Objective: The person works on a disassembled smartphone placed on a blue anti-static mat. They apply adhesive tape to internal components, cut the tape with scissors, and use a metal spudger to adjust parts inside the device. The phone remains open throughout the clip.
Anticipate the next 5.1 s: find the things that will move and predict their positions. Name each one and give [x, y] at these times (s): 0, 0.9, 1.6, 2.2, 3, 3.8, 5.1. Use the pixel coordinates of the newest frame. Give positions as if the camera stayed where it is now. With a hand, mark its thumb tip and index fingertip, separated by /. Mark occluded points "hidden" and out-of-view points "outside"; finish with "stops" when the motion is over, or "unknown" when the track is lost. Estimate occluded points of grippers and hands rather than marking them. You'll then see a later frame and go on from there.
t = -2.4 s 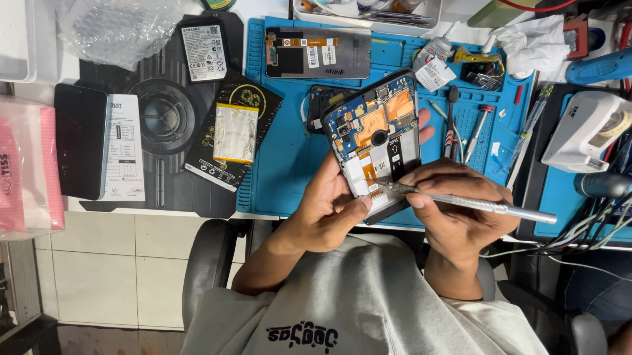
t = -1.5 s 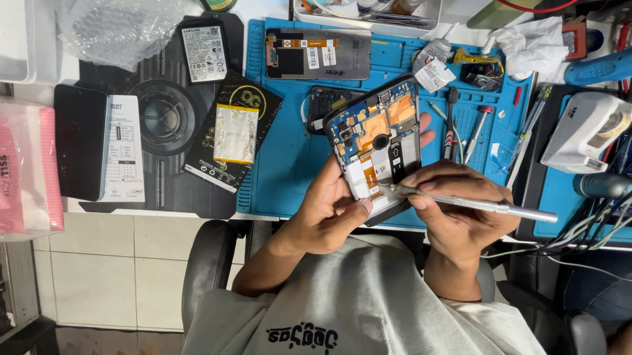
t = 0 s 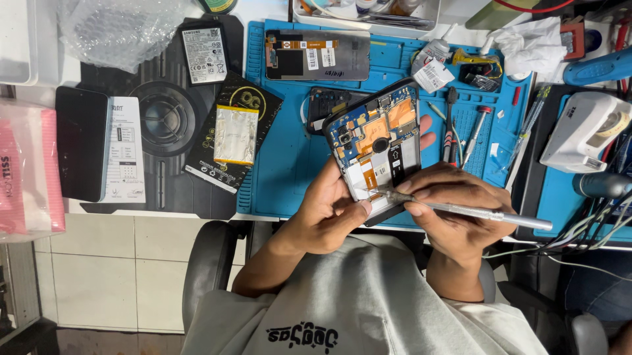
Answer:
opened smartphone with exposed circuit board: [378, 151] [372, 144] [354, 130] [319, 115] [351, 132] [360, 143] [361, 145]
silver metal precision knife: [464, 210] [504, 228] [387, 186] [411, 117] [447, 178] [441, 217] [443, 219]
left hand: [366, 204]/[369, 142] [368, 210]/[375, 117] [334, 190]/[353, 102] [295, 156]/[305, 82] [357, 177]/[351, 104] [356, 193]/[353, 134] [355, 195]/[355, 138]
right hand: [410, 199]/[425, 191] [443, 205]/[435, 186] [363, 185]/[364, 162] [394, 124]/[408, 119] [412, 181]/[411, 160] [381, 192]/[393, 184] [381, 193]/[392, 185]

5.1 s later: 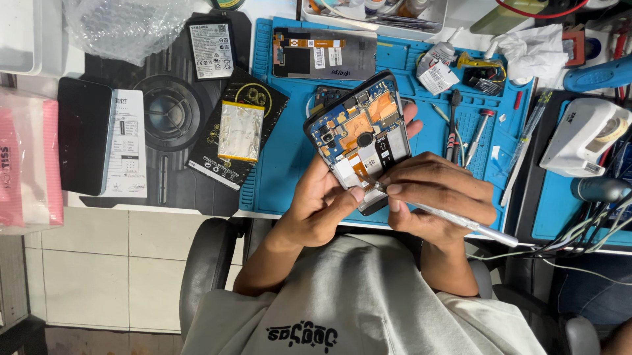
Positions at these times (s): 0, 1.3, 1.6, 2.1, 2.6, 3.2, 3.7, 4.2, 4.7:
opened smartphone with exposed circuit board: [364, 142] [365, 144] [366, 144] [379, 146] [378, 147] [348, 130] [314, 118] [344, 122] [356, 120]
silver metal precision knife: [446, 215] [440, 219] [438, 204] [397, 198] [558, 157] [461, 137] [445, 130] [507, 185] [464, 200]
left hand: [358, 191]/[359, 135] [361, 186]/[365, 136] [367, 185]/[372, 123] [366, 198]/[364, 129] [373, 187]/[371, 118] [363, 160]/[347, 97] [329, 151]/[299, 85] [357, 179]/[307, 87] [364, 185]/[322, 101]
right hand: [385, 189]/[396, 182] [382, 194]/[393, 187] [388, 204]/[400, 193] [367, 197]/[363, 183] [484, 120]/[496, 131] [435, 124]/[437, 118] [420, 121]/[429, 115] [447, 168]/[442, 152] [409, 187]/[421, 178]

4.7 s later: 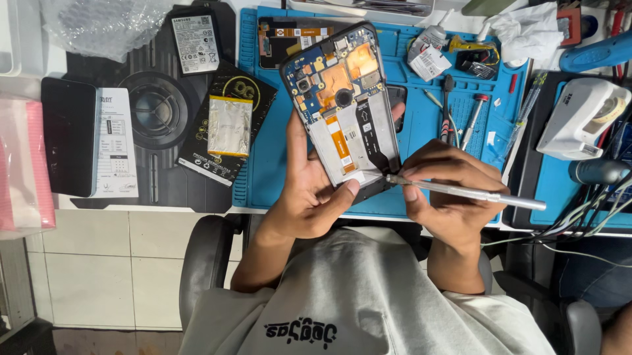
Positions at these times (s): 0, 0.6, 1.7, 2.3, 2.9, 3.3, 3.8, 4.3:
opened smartphone with exposed circuit board: [345, 113] [344, 118] [344, 119] [345, 119] [347, 121] [340, 116] [331, 111] [328, 114]
silver metal precision knife: [458, 191] [456, 192] [453, 191] [453, 194] [454, 195] [463, 188] [381, 194] [380, 198]
left hand: [355, 180]/[308, 94] [357, 179]/[321, 100] [357, 180]/[323, 99] [358, 183]/[327, 103] [355, 186]/[332, 102] [346, 198]/[321, 91] [347, 205]/[303, 101] [320, 166]/[311, 92]
right hand: [402, 180]/[415, 170] [396, 181]/[409, 170] [396, 181]/[408, 172] [394, 186]/[407, 175] [394, 187]/[405, 178] [414, 181]/[418, 171] [355, 177]/[374, 166] [357, 185]/[366, 178]

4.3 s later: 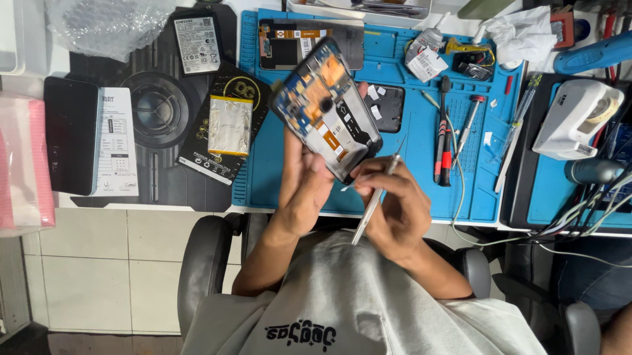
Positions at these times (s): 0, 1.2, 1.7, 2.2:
opened smartphone with exposed circuit board: [327, 112] [340, 199] [328, 197] [329, 194]
silver metal precision knife: [378, 194] [428, 208] [403, 236] [403, 236]
left hand: [318, 163]/[310, 90] [340, 223]/[297, 151] [315, 221]/[290, 166] [316, 217]/[289, 157]
right hand: [356, 183]/[365, 176] [424, 178]/[426, 170] [437, 326]/[453, 325] [417, 353]/[416, 350]

